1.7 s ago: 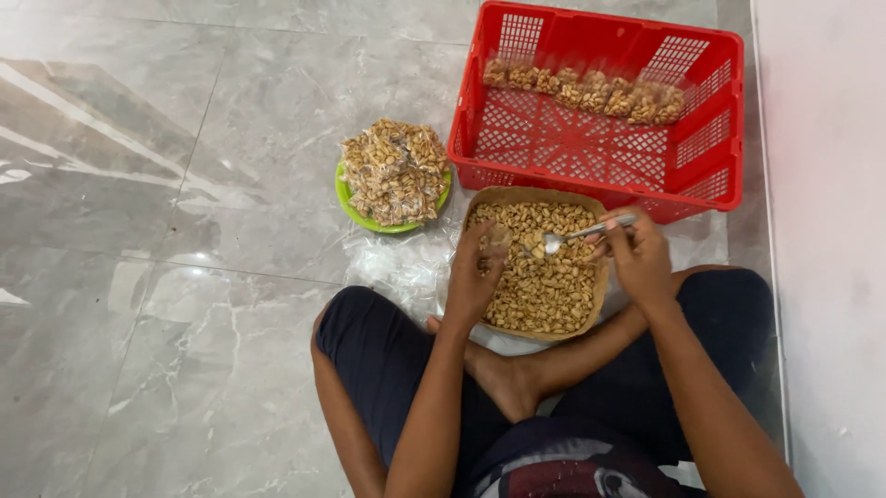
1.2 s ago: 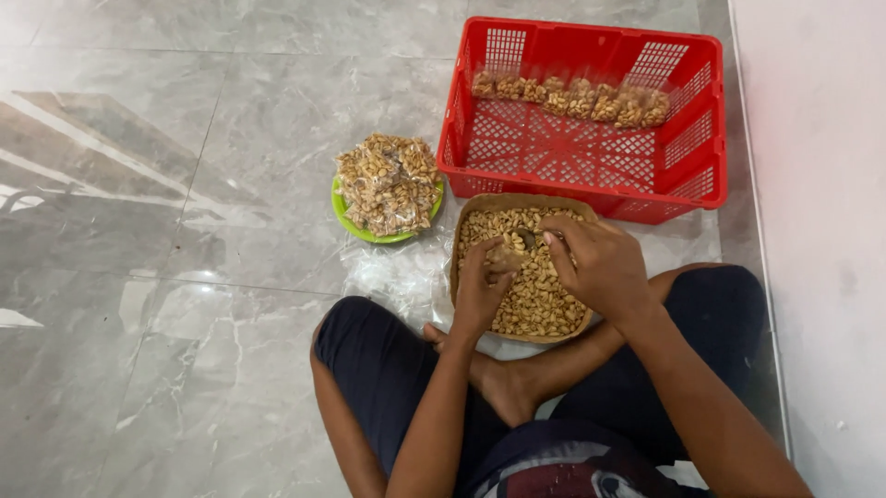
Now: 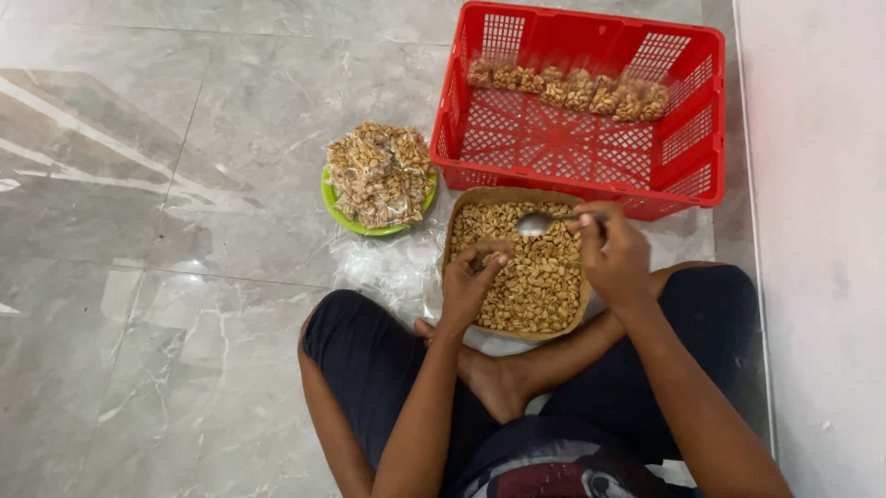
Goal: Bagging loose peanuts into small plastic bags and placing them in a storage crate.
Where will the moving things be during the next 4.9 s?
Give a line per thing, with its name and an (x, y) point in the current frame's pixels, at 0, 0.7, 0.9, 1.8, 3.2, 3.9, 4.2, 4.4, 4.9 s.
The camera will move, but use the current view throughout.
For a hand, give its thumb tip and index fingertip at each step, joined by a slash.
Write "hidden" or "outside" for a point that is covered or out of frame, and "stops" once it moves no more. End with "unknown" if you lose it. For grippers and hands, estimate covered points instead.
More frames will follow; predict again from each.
metal spoon: (556, 219) (521, 269) (523, 269) (566, 217) (554, 259) (557, 258) (593, 214) (568, 213) (560, 221)
small clear plastic peanut bag: (487, 255) (484, 251) (486, 252) (509, 247) (485, 251) (484, 243) (497, 243) (503, 241) (506, 246)
left hand: (510, 255)/(506, 243) (496, 262)/(488, 238) (492, 263)/(487, 233) (506, 272)/(503, 242) (496, 254)/(494, 237) (490, 257)/(472, 221) (496, 258)/(481, 223) (501, 260)/(487, 226) (504, 261)/(494, 228)
right hand: (587, 215)/(577, 210) (544, 256)/(534, 254) (541, 259)/(531, 258) (609, 213)/(598, 208) (570, 253)/(567, 252) (587, 247)/(577, 246) (642, 215)/(633, 208) (612, 214)/(601, 208) (589, 231)/(581, 222)

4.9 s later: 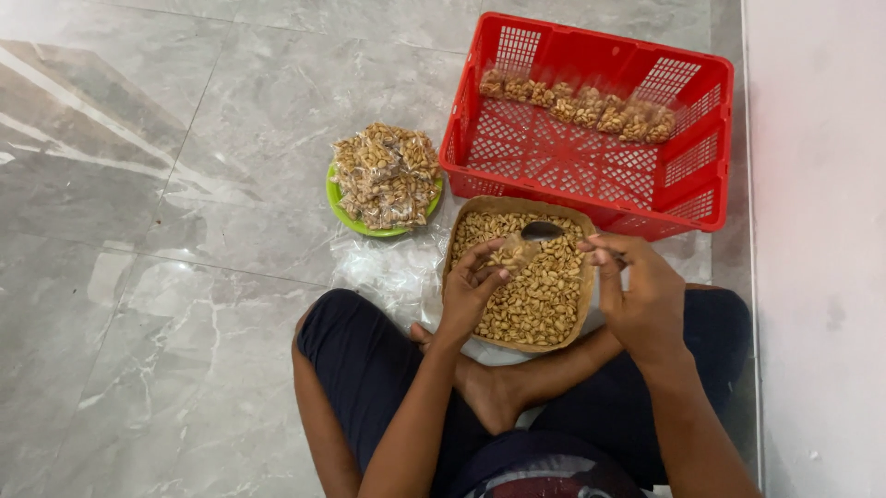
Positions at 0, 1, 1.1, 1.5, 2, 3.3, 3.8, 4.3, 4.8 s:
metal spoon: (570, 237) (572, 277) (581, 273) (541, 268) stops
small clear plastic peanut bag: (511, 257) (503, 260) (500, 260) (519, 273) (511, 281) (515, 269) (516, 276) (516, 271) (514, 261)
left hand: (508, 272)/(500, 238) (507, 271)/(497, 250) (510, 271)/(499, 252) (521, 285)/(515, 261) (513, 275)/(513, 275) (516, 274)/(499, 247) (511, 274)/(509, 279) (511, 269)/(510, 265) (506, 258)/(505, 257)
right hand: (599, 249)/(591, 239) (595, 266)/(594, 261) (610, 269)/(631, 247) (523, 276)/(525, 258) (515, 281)/(518, 273) (532, 268)/(530, 262) (524, 273)/(520, 271) (525, 266)/(522, 263) (522, 250)/(513, 251)

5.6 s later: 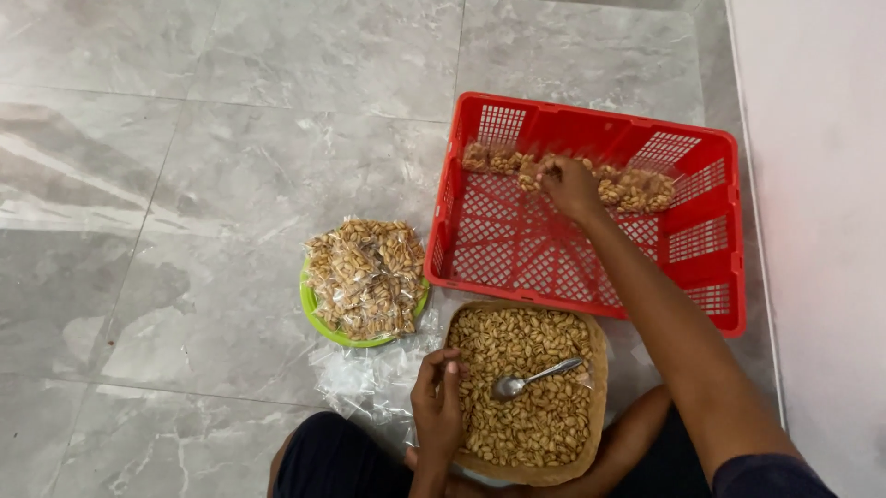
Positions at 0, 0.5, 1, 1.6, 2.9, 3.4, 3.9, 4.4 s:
small clear plastic peanut bag: hidden hidden hidden hidden hidden (403, 344) (463, 391) outside
left hand: (456, 368)/(460, 354) (447, 363)/(452, 351) (450, 366)/(452, 353) (407, 373)/(414, 368) (383, 382)/(382, 385) (407, 361)/(407, 347) outside/(327, 408) outside
right hand: (541, 179)/(541, 178) (537, 173)/(532, 151) (549, 175)/(550, 137) (595, 285)/(589, 253) (643, 369)/(643, 346) (614, 378)/(605, 360) (484, 388)/(480, 375) (458, 374)/(455, 349)

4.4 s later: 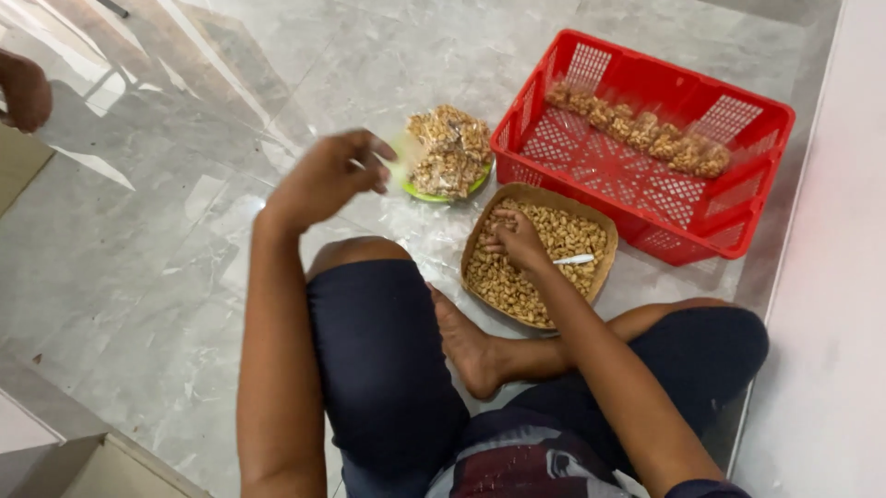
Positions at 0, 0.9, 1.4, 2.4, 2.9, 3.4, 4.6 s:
small clear plastic peanut bag: (401, 158) (389, 194) (555, 227) (517, 252) (520, 244) (507, 237) (508, 242)
left hand: (380, 176)/(391, 159) (382, 210)/(387, 190) (546, 242)/(544, 227) (514, 258)/(522, 244) (508, 237)/(510, 222) (507, 235)/(504, 221) (506, 254)/(521, 225)
right hand: (495, 227)/(498, 217) (486, 330)/(507, 337) (367, 301)/(386, 288) (526, 251)/(534, 244) (530, 249)/(534, 245) (518, 246)/(514, 237) (513, 252)/(508, 243)

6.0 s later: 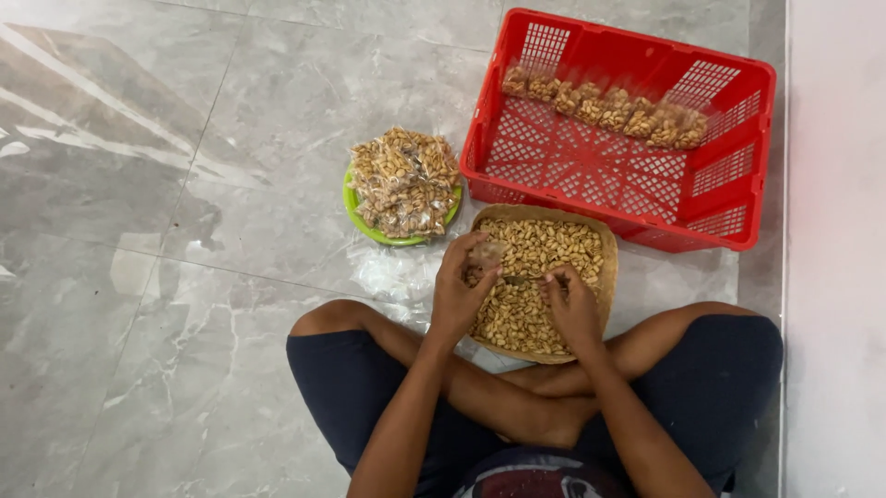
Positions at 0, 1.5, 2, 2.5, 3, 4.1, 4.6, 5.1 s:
metal spoon: (533, 279) (541, 263) (560, 281) (552, 288) (626, 240) (570, 240) (628, 239) (541, 285)
small clear plastic peanut bag: (483, 257) (507, 272) (491, 260) (488, 245) (521, 243) (531, 253) (523, 247) (496, 244)
left hand: (500, 271)/(487, 236) (523, 286)/(509, 252) (499, 274)/(492, 247) (487, 264)/(475, 233) (515, 258)/(503, 228) (527, 264)/(517, 233) (524, 269)/(519, 240) (501, 252)/(497, 235)
right hand: (551, 279)/(544, 282) (559, 277)/(549, 266) (582, 276)/(575, 273) (582, 283)/(572, 280) (665, 244)/(657, 238) (596, 256)/(584, 247) (674, 243)/(675, 236) (560, 279)/(553, 278)

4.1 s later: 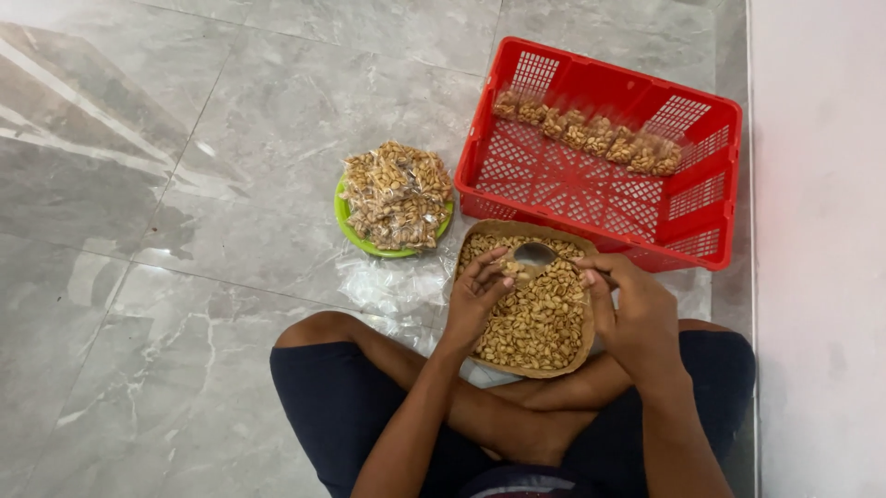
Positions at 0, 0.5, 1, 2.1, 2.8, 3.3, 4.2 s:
metal spoon: (561, 259) (614, 259) (523, 302) (583, 272) hidden hidden hidden
small clear plastic peanut bag: (518, 270) (510, 263) (484, 260) (511, 280) (530, 301) (525, 309) (524, 298)
left hand: (514, 281)/(504, 249) (511, 285)/(506, 257) (489, 268)/(485, 251) (509, 289)/(511, 268) (530, 302)/(532, 294) (519, 298)/(520, 303) (507, 304)/(508, 310)
right hand: (585, 275)/(574, 265) (657, 264)/(657, 258) (542, 297)/(535, 295) (619, 274)/(612, 267) (540, 295)/(534, 290) (529, 301)/(526, 298) (539, 292)/(535, 293)

